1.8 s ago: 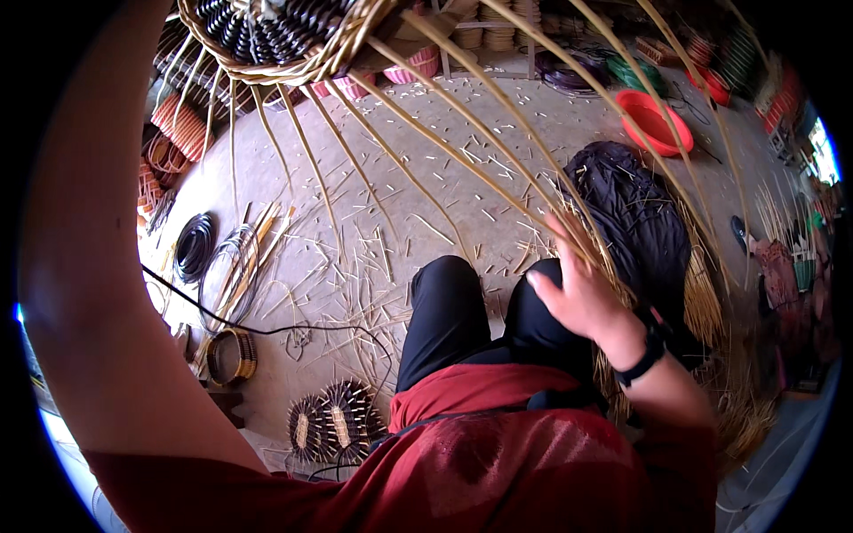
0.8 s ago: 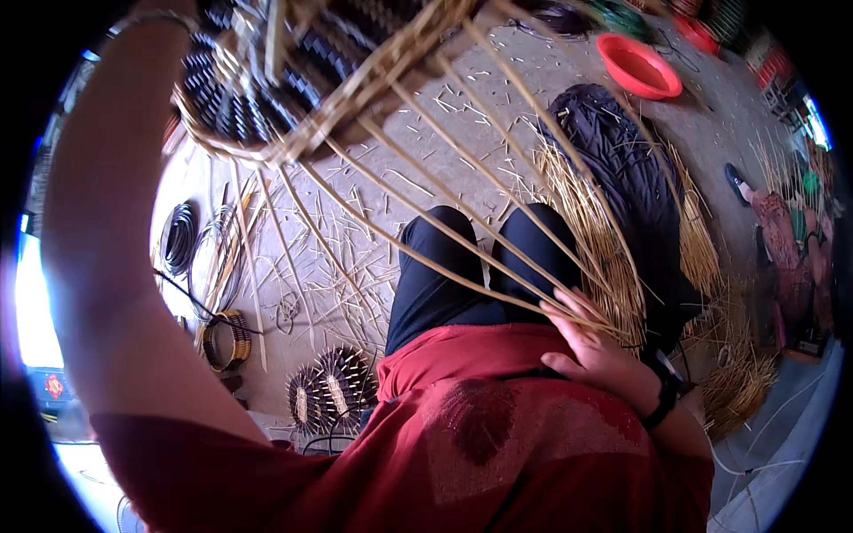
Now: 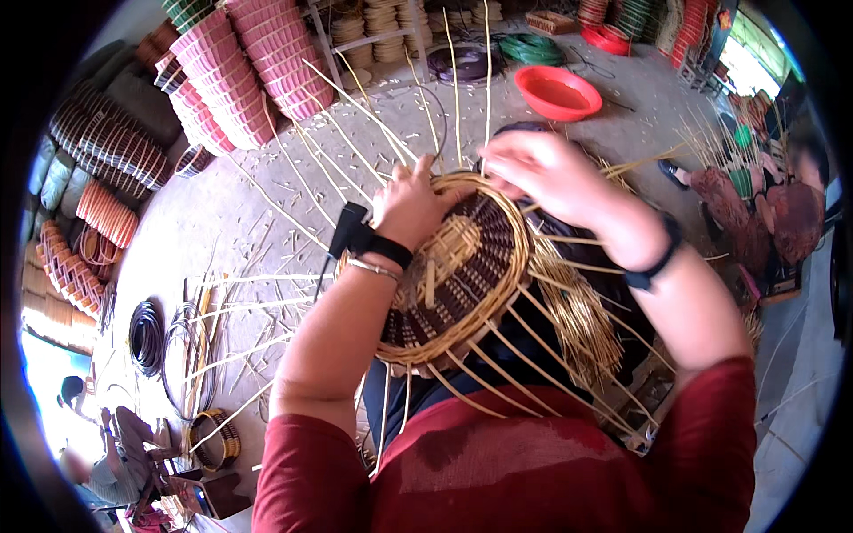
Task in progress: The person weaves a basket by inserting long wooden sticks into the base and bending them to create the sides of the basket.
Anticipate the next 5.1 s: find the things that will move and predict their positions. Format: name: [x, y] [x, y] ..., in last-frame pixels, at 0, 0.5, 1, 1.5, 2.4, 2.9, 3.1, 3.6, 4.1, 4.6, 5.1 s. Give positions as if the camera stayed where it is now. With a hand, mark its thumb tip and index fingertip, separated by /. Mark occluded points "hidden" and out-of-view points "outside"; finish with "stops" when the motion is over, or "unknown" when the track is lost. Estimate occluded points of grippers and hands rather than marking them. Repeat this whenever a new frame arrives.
oval wicker basket with long spokes: [443, 266] [411, 279] [403, 293] [398, 290] [402, 280] [408, 282] [409, 279] [394, 276] stops
dark weaving strand: [433, 113] [380, 130] [407, 123] [407, 118] [439, 109] [382, 109] [428, 162] [498, 138] [475, 191] [467, 199] [472, 209]
left hand: [479, 200]/[435, 169] [427, 217]/[383, 208] [414, 220]/[388, 209] [407, 182]/[398, 185] [409, 201]/[412, 184] [448, 214]/[423, 192] [447, 208]/[424, 187] [450, 202]/[450, 179] [446, 210]/[445, 193] [451, 212]/[446, 200] [478, 212]/[448, 205]
right hand: [496, 170]/[489, 173] [397, 176]/[413, 176] [409, 156]/[394, 174] [408, 154]/[395, 176] [442, 146]/[420, 167] [417, 156]/[417, 149] [437, 138]/[465, 103] [480, 173]/[469, 174] [492, 178]/[509, 168] [490, 207]/[486, 204] [508, 230]/[498, 216]

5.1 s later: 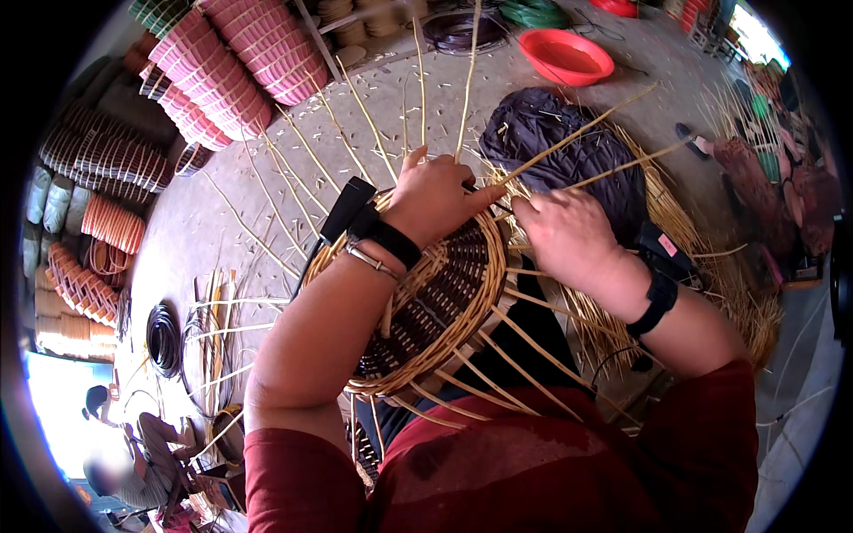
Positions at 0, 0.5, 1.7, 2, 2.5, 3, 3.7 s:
oval wicker basket with long spokes: [416, 288] [413, 299] [403, 298] [413, 295] [419, 302] [417, 296] [363, 301]
dark weaving strand: [507, 209] [500, 232] [532, 270] [508, 304] [594, 291] [549, 322] [528, 304]
left hand: [512, 212]/[477, 201] [499, 224]/[487, 213] [502, 260]/[511, 247] [513, 265]/[520, 250] [535, 307]/[530, 296] [544, 300]/[537, 292] [495, 283]/[471, 267]
right hand: [546, 232]/[535, 216] [543, 272]/[530, 240] [558, 290]/[567, 275] [527, 369]/[525, 344] [625, 309]/[632, 304] [578, 351]/[573, 330] [605, 357]/[594, 344]

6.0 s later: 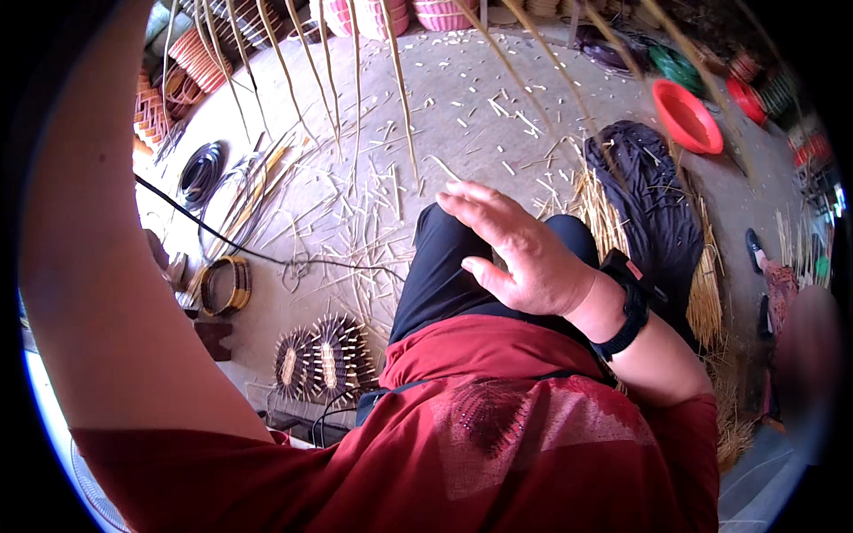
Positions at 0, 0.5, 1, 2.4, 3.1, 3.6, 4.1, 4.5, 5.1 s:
oval wicker basket with long spokes: hidden hidden hidden [551, 205] [596, 232] [619, 221] [593, 219] [583, 216] [552, 214]
dark weaving strand: hidden hidden hidden [578, 51] hidden hidden hidden hidden [579, 128]
right hand: [482, 271]/[453, 207] [494, 179]/[503, 121] [586, 341]/[600, 288] [535, 85]/[553, 92] [652, 109]/[653, 93] [650, 104]/[647, 91] [632, 95]/[629, 80] [644, 104]/[643, 90] [610, 113]/[606, 102]

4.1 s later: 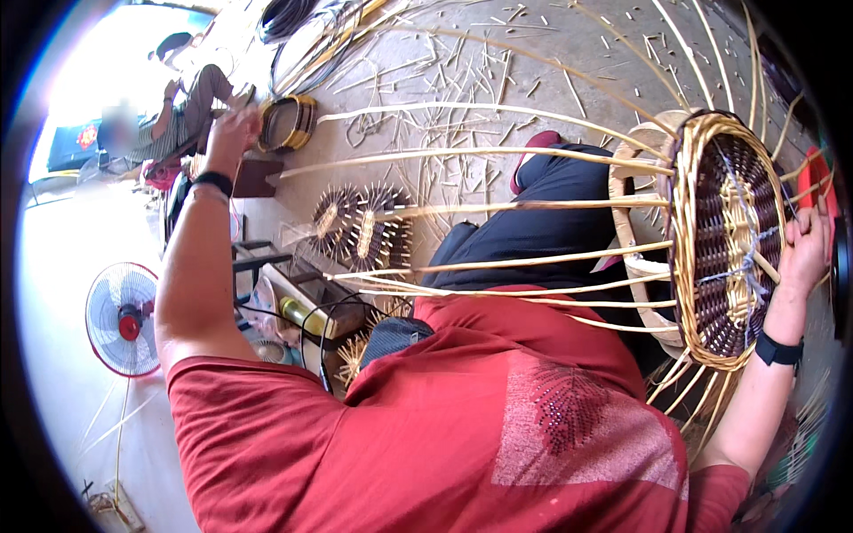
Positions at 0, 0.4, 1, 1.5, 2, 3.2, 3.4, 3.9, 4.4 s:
oval wicker basket with long spokes: [720, 237] [714, 229] [688, 208] [694, 192] [681, 176] [678, 201] [670, 192] [681, 203] [647, 178]
dark weaving strand: hidden hidden [762, 151] [790, 145] [798, 118] [797, 141] [748, 178] [775, 236] [752, 305]
left hand: [265, 135]/[263, 128] [615, 1]/[571, 13] [759, 121]/[785, 114] [742, 140]/[746, 124] [721, 137]/[714, 109] [733, 218]/[741, 184] [729, 209]/[734, 182] [727, 270]/[751, 227] [702, 252]/[730, 243]

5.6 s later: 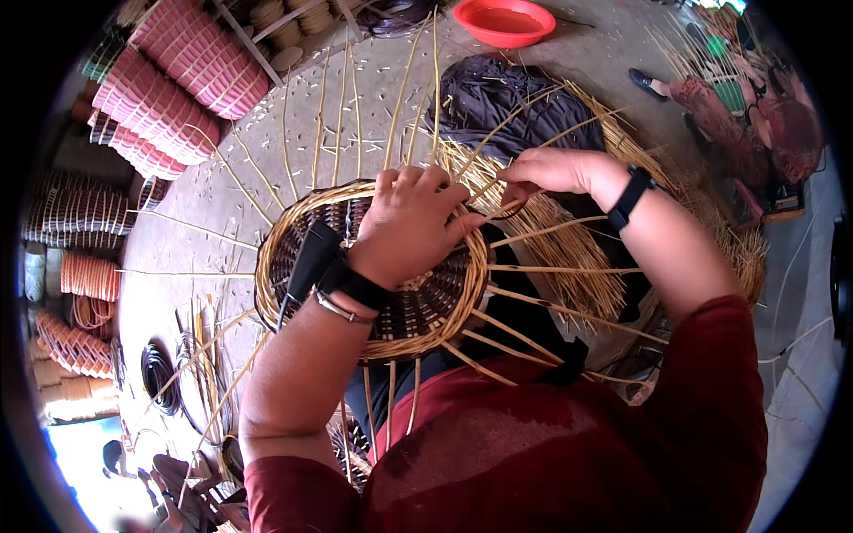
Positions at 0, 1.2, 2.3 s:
dark weaving strand: [513, 207] [524, 246] [517, 301]
left hand: [485, 229]/[468, 202] [509, 241]/[499, 234] [511, 285]/[493, 276]
right hand: [507, 190]/[516, 214] [549, 263]/[550, 249] [536, 343]/[537, 312]

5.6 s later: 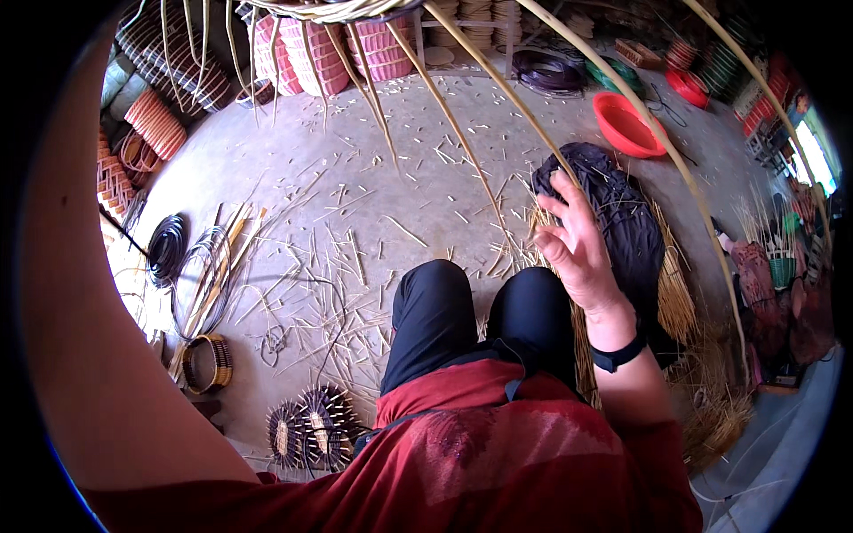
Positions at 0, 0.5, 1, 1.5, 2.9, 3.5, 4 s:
oval wicker basket with long spokes: hidden hidden [320, 62] [497, 255] [504, 278] stops
dark weaving strand: hidden hidden hidden hidden hidden [493, 101] [501, 151]
right hand: [552, 246]/[575, 185] [455, 264]/[479, 207] [539, 344]/[542, 293] [613, 511]/[612, 481] [475, 139]/[473, 155] [519, 153]/[503, 166] [503, 134]/[499, 145]

